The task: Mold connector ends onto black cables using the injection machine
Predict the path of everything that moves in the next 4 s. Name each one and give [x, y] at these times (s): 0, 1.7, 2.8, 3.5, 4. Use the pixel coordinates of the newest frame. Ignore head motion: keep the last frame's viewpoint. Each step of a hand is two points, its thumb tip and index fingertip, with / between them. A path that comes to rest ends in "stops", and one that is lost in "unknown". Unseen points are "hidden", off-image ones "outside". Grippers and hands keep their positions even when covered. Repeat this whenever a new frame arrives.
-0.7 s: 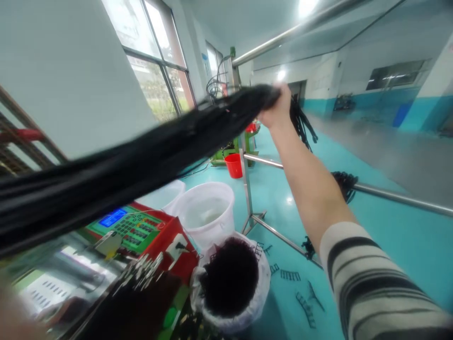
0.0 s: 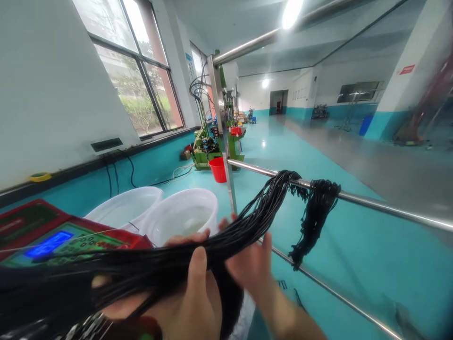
black cable bundle with molded ends: [205, 250] [184, 338] stops
steel tube rack: [297, 182] [288, 181] hidden outside hidden
left hand: [201, 241]/[187, 236] outside outside unknown

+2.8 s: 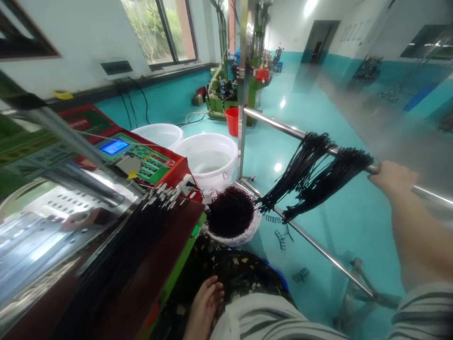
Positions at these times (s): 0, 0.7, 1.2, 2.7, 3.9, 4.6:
large black cable bundle with bare metal plugs: [113, 260] [113, 260] outside outside outside outside
left hand: [218, 285]/[216, 278] outside outside [80, 294]/[74, 282] [119, 288]/[97, 272] [92, 287]/[101, 280]

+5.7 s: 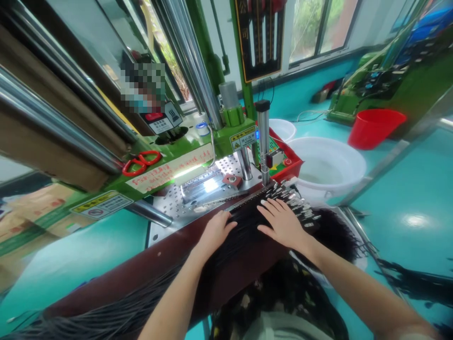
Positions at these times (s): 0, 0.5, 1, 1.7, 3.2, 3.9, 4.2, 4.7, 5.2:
large black cable bundle with bare metal plugs: [177, 279] [171, 281] [183, 270] [167, 286] stops
small bunch of black cables with metal plugs: hidden hidden [240, 201] [246, 203] [273, 188] [291, 260] [263, 262] [249, 251] [226, 231]
left hand: [234, 222]/[232, 219] [236, 218]/[234, 218] [234, 214]/[233, 217] [236, 218]/[232, 228] [265, 192]/[265, 196] [300, 270]/[299, 281] [275, 260]/[279, 265] [249, 224]/[258, 231] [222, 208]/[228, 214]
right hand: [260, 225]/[258, 207] [258, 232]/[249, 226] [252, 232]/[251, 213] [266, 189]/[261, 184] [309, 180]/[297, 182] [286, 238]/[278, 244] [255, 250]/[243, 244] [226, 224]/[217, 228] [235, 197]/[235, 197]

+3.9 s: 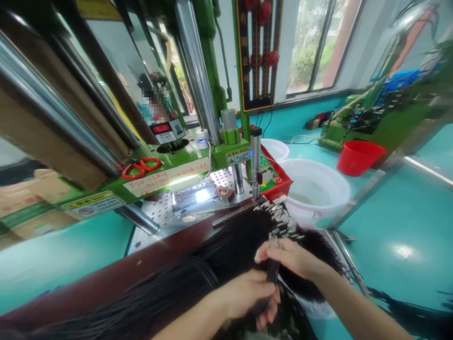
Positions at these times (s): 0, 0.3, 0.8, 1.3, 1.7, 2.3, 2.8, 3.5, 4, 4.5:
small bunch of black cables with metal plugs: [270, 274] [244, 275] [231, 263] [212, 241] [216, 243] [229, 242] [217, 241] [223, 247] stops
metal connector jig bar: [202, 213] [202, 213] [202, 213] [206, 210] [224, 211] [233, 205] [234, 202] [224, 209] [227, 209] [224, 213]
left hand: [278, 285]/[277, 297] [254, 272]/[259, 279] [234, 235]/[242, 243] [210, 218]/[216, 225] [223, 223]/[221, 230] [240, 224]/[233, 231] [221, 216]/[222, 224] [231, 222]/[229, 229] [225, 221]/[224, 230] [226, 224]/[222, 233]
right hand: [267, 251]/[259, 257] [238, 262]/[227, 256] [213, 234]/[203, 238] [225, 209]/[225, 210] [233, 222]/[231, 221] [242, 216]/[239, 210] [242, 215]/[241, 209] [237, 223]/[235, 215] [239, 219]/[237, 215] [236, 225]/[234, 218]

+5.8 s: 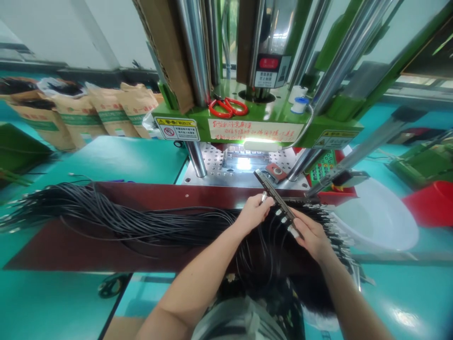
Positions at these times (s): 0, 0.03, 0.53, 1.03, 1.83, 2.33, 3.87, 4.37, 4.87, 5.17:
small bunch of black cables with metal plugs: [269, 229] [269, 228] [268, 227] [269, 228] [263, 225] [275, 217] hidden [262, 179] stops
metal connector jig bar: [275, 196] [275, 196] [276, 197] [275, 199] [272, 201] [280, 188] hidden [252, 156] hidden hidden
left hand: [272, 195]/[267, 204] [270, 193]/[267, 203] [269, 197]/[264, 203] [265, 191]/[261, 202] [261, 195]/[254, 206] [267, 193]/[265, 201] unknown
right hand: [293, 217]/[285, 207] [294, 215]/[286, 207] [293, 215]/[286, 207] [293, 217]/[285, 208] [291, 218]/[283, 208] [306, 202]/[290, 191] unknown

